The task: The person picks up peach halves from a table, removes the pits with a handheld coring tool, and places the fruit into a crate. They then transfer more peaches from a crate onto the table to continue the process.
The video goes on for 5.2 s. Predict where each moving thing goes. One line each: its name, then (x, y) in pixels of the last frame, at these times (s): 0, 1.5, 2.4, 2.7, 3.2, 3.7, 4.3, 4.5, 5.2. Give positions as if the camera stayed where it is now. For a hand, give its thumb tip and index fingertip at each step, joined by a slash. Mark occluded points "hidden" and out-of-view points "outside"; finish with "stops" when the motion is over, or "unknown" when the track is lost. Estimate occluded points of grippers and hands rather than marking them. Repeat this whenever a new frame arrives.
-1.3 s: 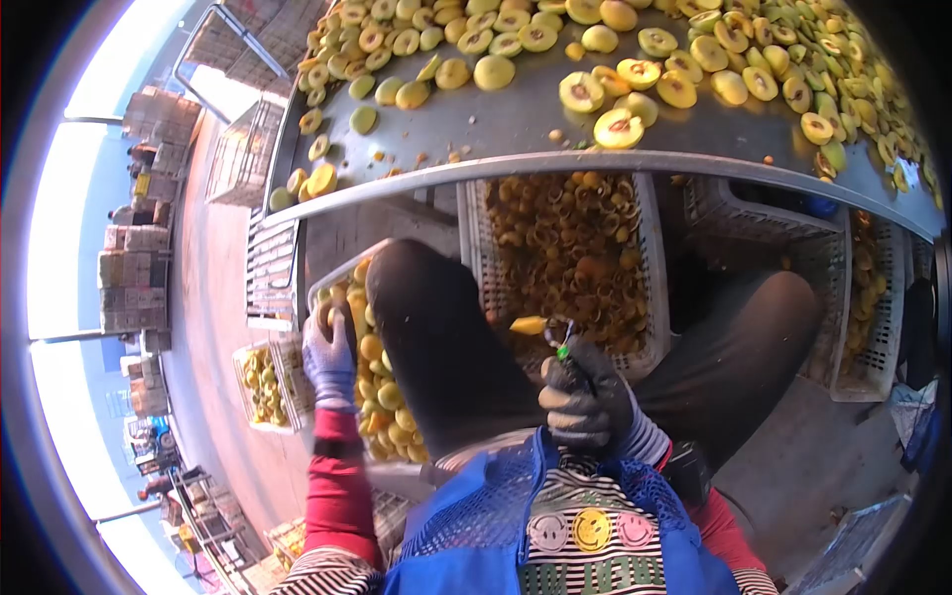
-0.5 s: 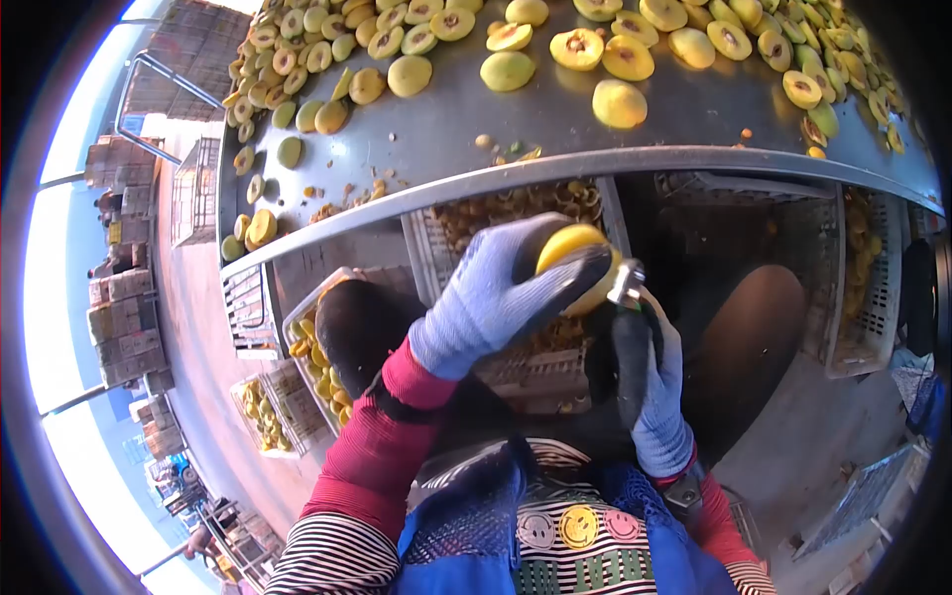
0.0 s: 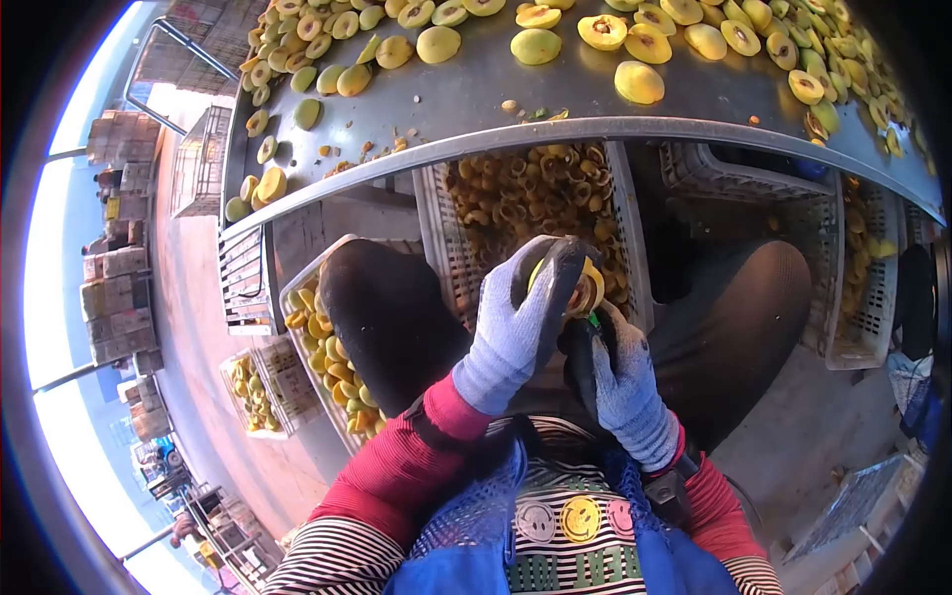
coring tool with green collar: (592, 318) (564, 373) (571, 337) (564, 331) (548, 306) (581, 284) (581, 266) (584, 278) (572, 310)
yellow peach half: (573, 286) (567, 329) (326, 357) hidden hidden hidden hidden hidden hidden
green-skinned peach half: (535, 46) (535, 46) (535, 46) (535, 46) (535, 46) (547, 97) (566, 226) (567, 235) (551, 269)
left hand: (570, 255)/(577, 253) (567, 325)/(561, 296) (296, 358)/(317, 340) (401, 426)/(383, 417) (316, 316)/(315, 318) (580, 58)/(537, 41) (552, 193)/(564, 185) (548, 211)/(560, 190) (573, 262)/(579, 248)
right hand: (572, 345)/(589, 298) (581, 353)/(563, 403) (589, 325)/(568, 363) (584, 319)/(554, 351) (565, 304)/(536, 330) (581, 277)/(560, 297) (572, 297)/(587, 254) (558, 324)/(579, 271) (586, 317)/(535, 359)

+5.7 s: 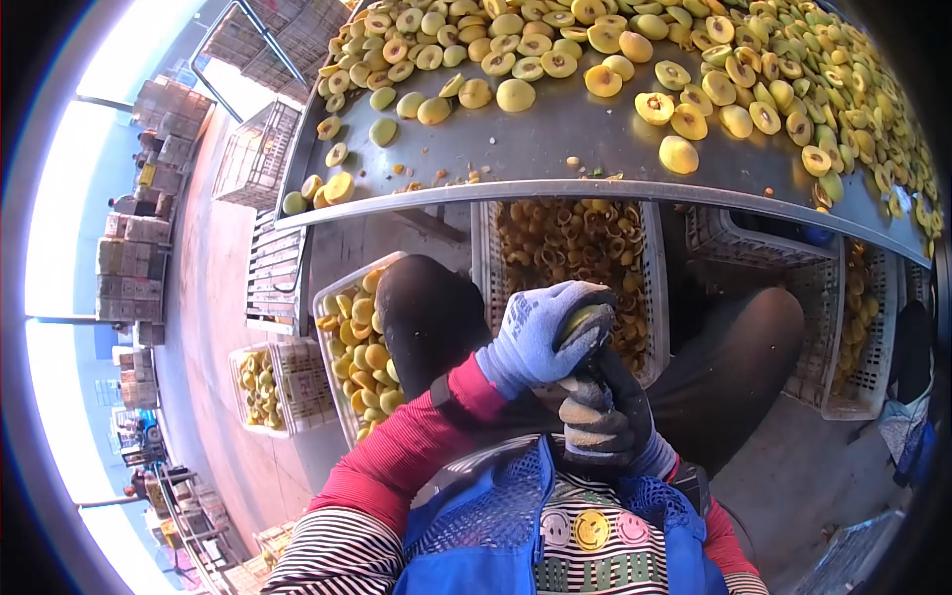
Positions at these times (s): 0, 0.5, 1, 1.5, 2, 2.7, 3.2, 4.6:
coring tool with green collar: (593, 340) (567, 353) (681, 107) hidden hidden (743, 151) (617, 283) (575, 338)
green-skinned peach half: (585, 320) (504, 326) hidden hidden hidden hidden hidden hidden
pale yellow peach half: (515, 95) (515, 95) (515, 95) (515, 95) hidden hidden (576, 284) (452, 328)
left hand: (598, 323)/(603, 295) (499, 314)/(508, 299) (322, 266)/(314, 260) unknown
right hand: (602, 347)/(587, 393) (587, 344)/(583, 387) (670, 120)/(667, 132) unknown

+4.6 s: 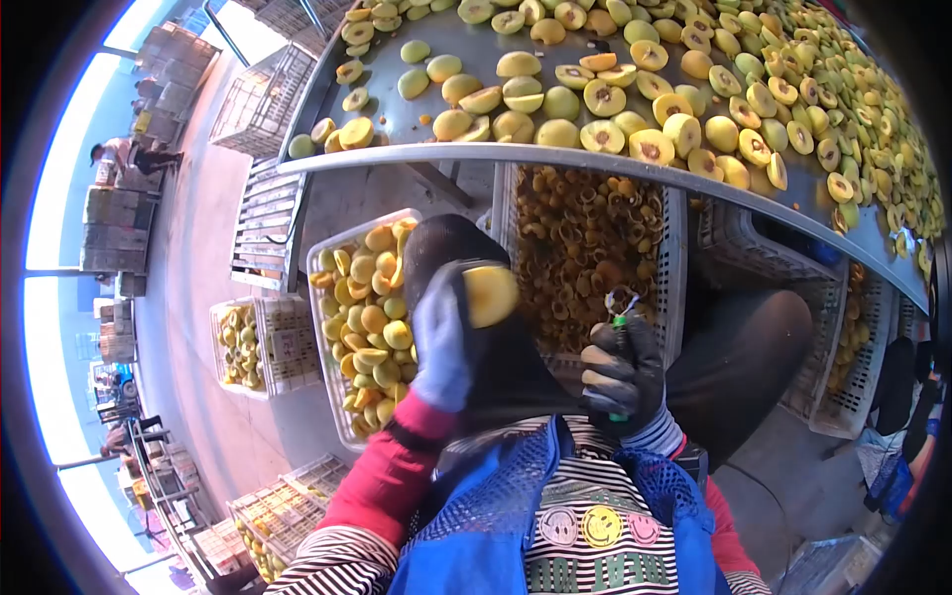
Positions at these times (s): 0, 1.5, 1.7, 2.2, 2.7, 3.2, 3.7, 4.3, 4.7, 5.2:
coring tool with green collar: (620, 320) (623, 282) (627, 297) (632, 316) (637, 339) (609, 306) (662, 237) (604, 321) (600, 333) (606, 324)
yellow peach half: (452, 125) (616, 250) (621, 266) (639, 302) (515, 305) hidden hidden hidden hidden hidden
yellow-green peach half: (476, 131) (476, 131) (476, 131) (476, 131) (476, 131) (531, 176) (612, 254) (591, 295) (596, 308) (617, 319)
left hand: (465, 296)/(464, 267) (603, 215)/(617, 210) (611, 241)/(614, 227) (648, 274)/(653, 273) (473, 278)/(503, 266) (498, 127)/(472, 118) (630, 280)/(631, 205) (578, 262)/(594, 259) (583, 283)/(595, 275) (607, 292)/(621, 288)
right hand: (645, 317)/(616, 340) (612, 299)/(624, 277) (609, 323)/(632, 286) (613, 355)/(608, 335) (663, 331)/(651, 378) (621, 300)/(603, 332) (647, 250)/(625, 246) (590, 336)/(600, 330) (594, 362)/(610, 324) (594, 376)/(610, 336)

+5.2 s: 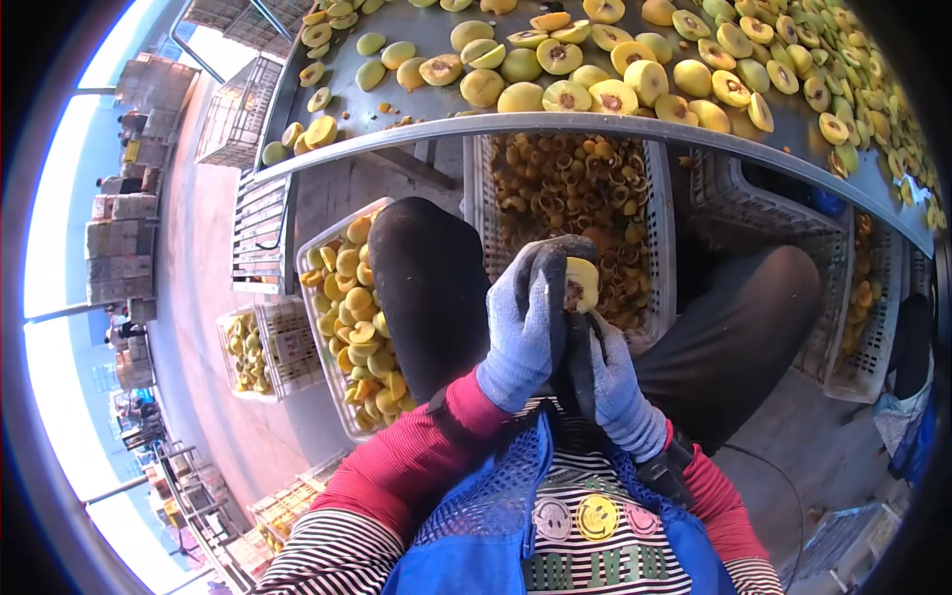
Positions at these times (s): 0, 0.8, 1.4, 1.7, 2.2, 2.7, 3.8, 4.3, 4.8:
coring tool with green collar: (570, 291) (581, 275) (615, 205) (593, 242) (614, 268) (618, 276) hidden hidden (609, 326)
yellow peach half: (482, 86) (482, 86) (543, 141) (586, 202) (600, 235) (591, 234) (595, 260) (594, 262) (609, 281)
left hand: (554, 254)/(577, 249) (390, 167)/(372, 159) (514, 119)/(542, 116) (568, 175)/(584, 181) (571, 204)/(588, 199) (585, 212)/(581, 198) (615, 261)/(613, 243) (616, 270)/(616, 247) (618, 268)/(622, 268)
right hand: (564, 348)/(580, 303) (596, 268)/(579, 302) (614, 212)/(588, 230) (582, 259)/(585, 248) (602, 288)/(599, 269) (610, 307)/(623, 270) (618, 295)/(599, 345) (623, 292)/(621, 343) (625, 306)/(615, 355)

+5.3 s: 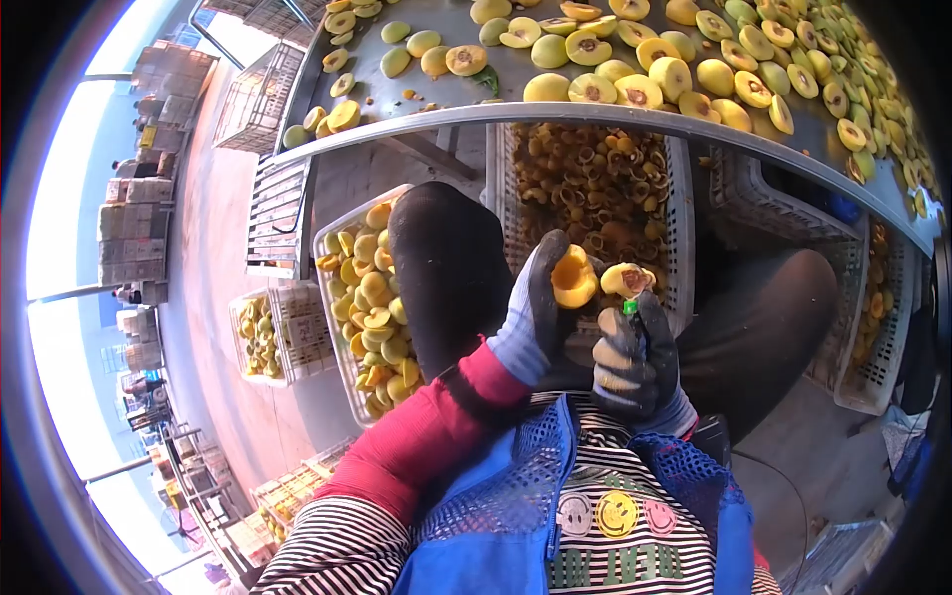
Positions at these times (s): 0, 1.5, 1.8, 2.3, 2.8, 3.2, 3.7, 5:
coring tool with green collar: (629, 306) (625, 231) (637, 258) (639, 282) (640, 307) (635, 288) (609, 249) (651, 262)
orange-yellow peach half: (466, 59) (618, 187) (633, 216) (644, 253) (651, 267) (411, 262) hidden hidden
yellow peach half: (436, 61) (436, 61) (436, 61) (436, 61) (436, 61) (436, 61) (436, 61) (581, 238)
left hand: (546, 234)/(581, 248) (606, 165)/(613, 161) (618, 189)/(629, 185) (656, 232)/(655, 228) (648, 238)/(656, 244) (372, 247)/(397, 231) (453, 56)/(420, 47) (545, 196)/(582, 212)
right hand: (646, 294)/(637, 343) (617, 246)/(626, 221) (615, 295)/(633, 254) (619, 321)/(622, 293) (660, 292)/(656, 346) (651, 281)/(638, 316) (623, 245)/(605, 274) (672, 252)/(658, 305)

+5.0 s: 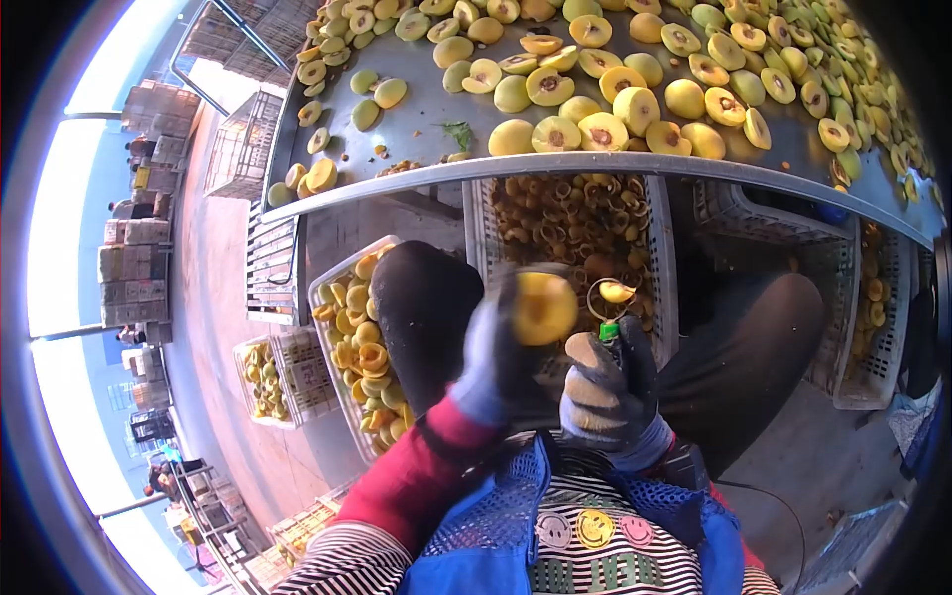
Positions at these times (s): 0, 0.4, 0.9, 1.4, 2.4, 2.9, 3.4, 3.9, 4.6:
coring tool with green collar: (608, 330) (581, 299) (627, 256) (619, 307) (609, 329) (636, 275) (669, 263) (618, 338) (632, 361)
large yellow peach half: (512, 140) (512, 140) (543, 154) (613, 273) hidden hidden hidden hidden hidden
yellow-green peach half: (556, 135) (556, 135) (556, 135) (556, 135) (556, 135) (573, 120) (615, 296) (613, 309) (579, 324)
left hand: (504, 270)/(546, 275) (466, 170)/(444, 154) (551, 165)/(545, 117) (603, 240)/(612, 226) (347, 297)/(333, 285) (596, 134)/(581, 113) (613, 253)/(620, 247) (597, 287)/(609, 280) (574, 309)/(581, 308)
right hand: (632, 316)/(615, 373) (599, 290)/(574, 330) (631, 264)/(597, 286) (608, 331)/(602, 298) (623, 316)/(603, 358) (641, 277)/(611, 312) (650, 282)/(637, 244) (612, 353)/(606, 334) (642, 339)/(635, 396)

